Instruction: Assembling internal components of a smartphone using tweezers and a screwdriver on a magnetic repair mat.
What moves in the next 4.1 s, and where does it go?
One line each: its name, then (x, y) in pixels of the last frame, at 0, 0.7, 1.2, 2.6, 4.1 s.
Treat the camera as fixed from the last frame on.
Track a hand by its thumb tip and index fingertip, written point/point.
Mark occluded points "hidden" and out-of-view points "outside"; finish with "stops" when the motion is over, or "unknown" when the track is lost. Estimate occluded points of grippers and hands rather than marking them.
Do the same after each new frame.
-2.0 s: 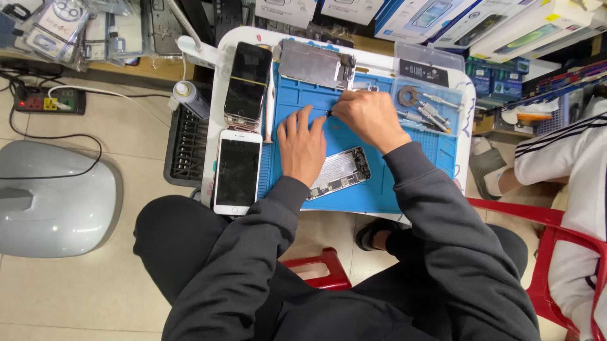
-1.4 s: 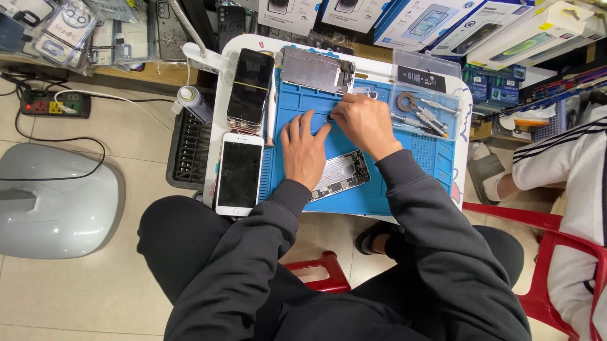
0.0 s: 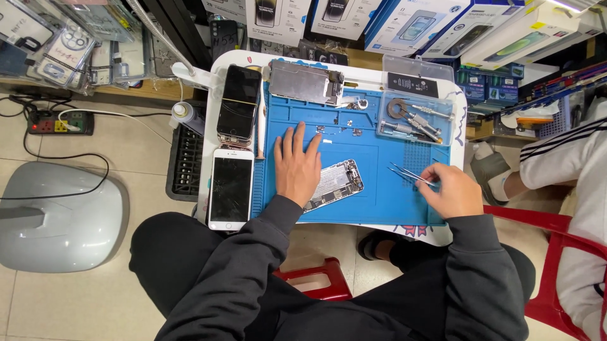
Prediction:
curved metal tweezers: (413, 176) (416, 160) (384, 137) (348, 136) (347, 137)
right hand: (421, 183)/(425, 180) (407, 166)/(410, 166) (369, 136)/(364, 136) (339, 136)/(337, 135) (337, 136)/(334, 135)

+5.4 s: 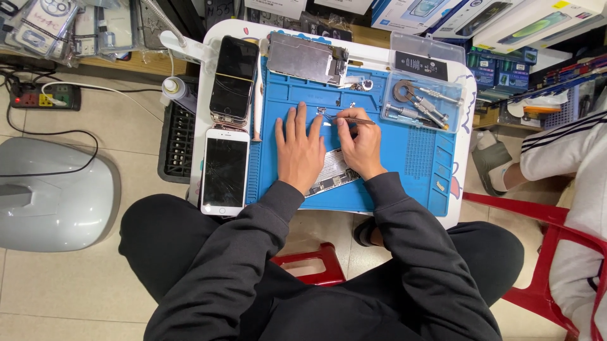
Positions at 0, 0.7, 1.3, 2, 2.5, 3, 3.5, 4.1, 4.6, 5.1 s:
opened smartphone chassis: (331, 170) (331, 170) (336, 172) (343, 171) (355, 183) (356, 183) (357, 178) (361, 183) (375, 189) (375, 189)
curved metal tweezers: (353, 119) (413, 153) (416, 174) stops
silver precision screwdriver: (428, 106) (428, 106) (428, 106) (428, 106) (428, 106) (428, 106) (429, 101) (496, 111) (519, 134) (481, 137)
left hand: (321, 138)/(320, 116) (331, 144)/(325, 123) (319, 158)/(326, 155) (321, 158)/(315, 157) (339, 180)/(332, 158) (339, 181)/(341, 161) (337, 234)/(342, 202) (357, 213)/(348, 191) (350, 182)/(348, 160) (357, 180)/(330, 203)
right hand: (342, 118)/(338, 117) (398, 143)/(393, 138) (411, 180)/(411, 166) (366, 174)/(366, 172) (373, 167)/(372, 163) (439, 126)/(437, 124) (435, 100)/(436, 99) (486, 108)/(494, 103) (532, 126)/(519, 127) (504, 135)/(478, 130)

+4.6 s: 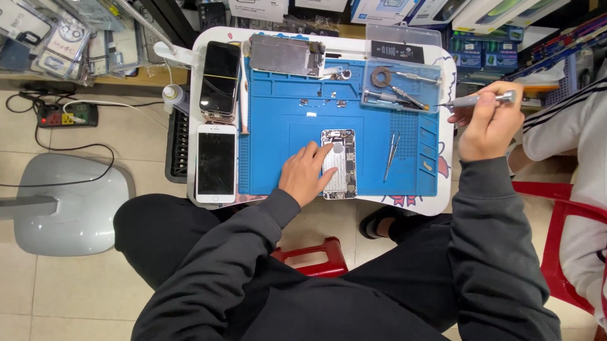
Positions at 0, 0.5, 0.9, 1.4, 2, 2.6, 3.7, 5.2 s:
silver precision screwdriver: (479, 99) (444, 107) (426, 101) (386, 108) (392, 116) (410, 97) (378, 105) (341, 124)
left hand: (335, 167)/(331, 145) (336, 161)/(314, 185) (329, 164)/(322, 185) (422, 227)/(457, 205) (425, 209)/(459, 186) (395, 193)/(426, 188) (334, 168)/(330, 150) (326, 165)/(329, 151)
right hand: (489, 91)/(481, 94) (465, 102)/(443, 101) (437, 96)/(424, 94) (401, 115)/(392, 109) (425, 121)/(424, 134) (443, 99)/(419, 82) (359, 99)/(356, 108) (328, 123)/(333, 125)

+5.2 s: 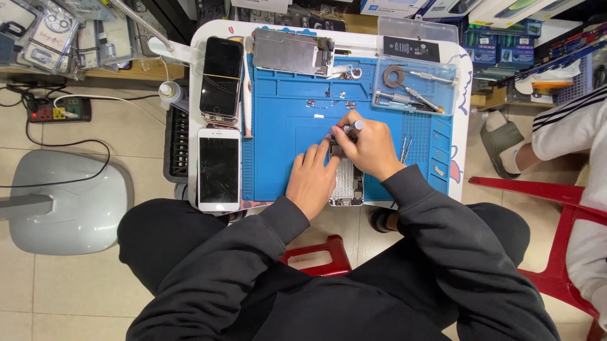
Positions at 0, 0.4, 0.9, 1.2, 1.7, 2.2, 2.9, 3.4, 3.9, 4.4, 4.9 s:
silver precision screwdriver: (349, 129) (347, 126) (339, 129) (339, 130) (338, 126) (335, 127) hidden hidden (336, 128) (343, 125) (345, 129)
right hand: (336, 128)/(341, 130) (331, 127)/(334, 126) (336, 126)/(340, 125) (335, 129)/(337, 127) (336, 126)/(333, 122) (341, 126)/(333, 124) (341, 121)/(334, 117) (340, 122)/(336, 117) (342, 122)/(333, 117) (342, 125)/(340, 117) (345, 129)/(340, 118)

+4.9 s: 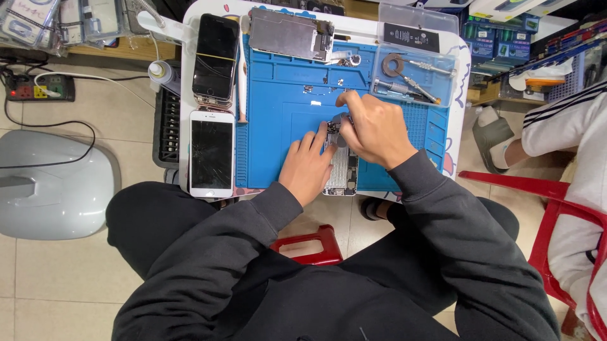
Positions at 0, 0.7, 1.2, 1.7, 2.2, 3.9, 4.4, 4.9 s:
silver precision screwdriver: (346, 115) (346, 117) (384, 108) (379, 114) (403, 93) (422, 80) stops
left hand: (330, 164)/(332, 146) (331, 165)/(332, 147) (332, 146)/(330, 138) (341, 139)/(340, 131) (336, 135)/(337, 133) (343, 147)/(345, 147) (344, 147)/(348, 147) (347, 147)/(351, 147)
right hand: (346, 115)/(341, 104) (343, 120)/(340, 106) (370, 110)/(381, 91) (364, 116)/(375, 99) (386, 93)/(398, 83) unknown

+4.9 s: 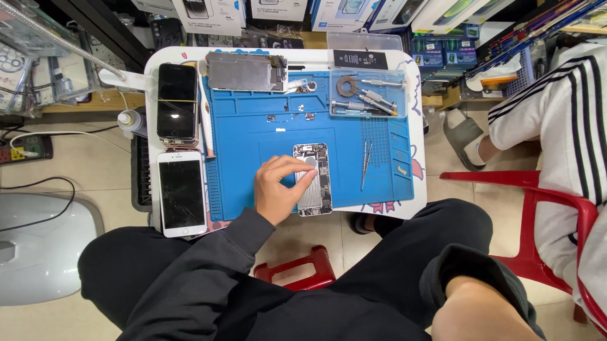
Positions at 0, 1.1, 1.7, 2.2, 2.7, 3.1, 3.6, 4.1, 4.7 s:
curved metal tweezers: (365, 165) (371, 152) (342, 135) (368, 144) (354, 154) (345, 165) (339, 167) stops
left hand: (313, 170)/(316, 169) (296, 159)/(298, 160) (289, 157)/(290, 159) (292, 160)/(294, 161) stops
right hand: outside (370, 169)/(373, 167) (346, 149)/(338, 149) (345, 142)/(345, 141) (331, 151)/(327, 151) (319, 160)/(316, 168) (318, 163)/(314, 174) stops

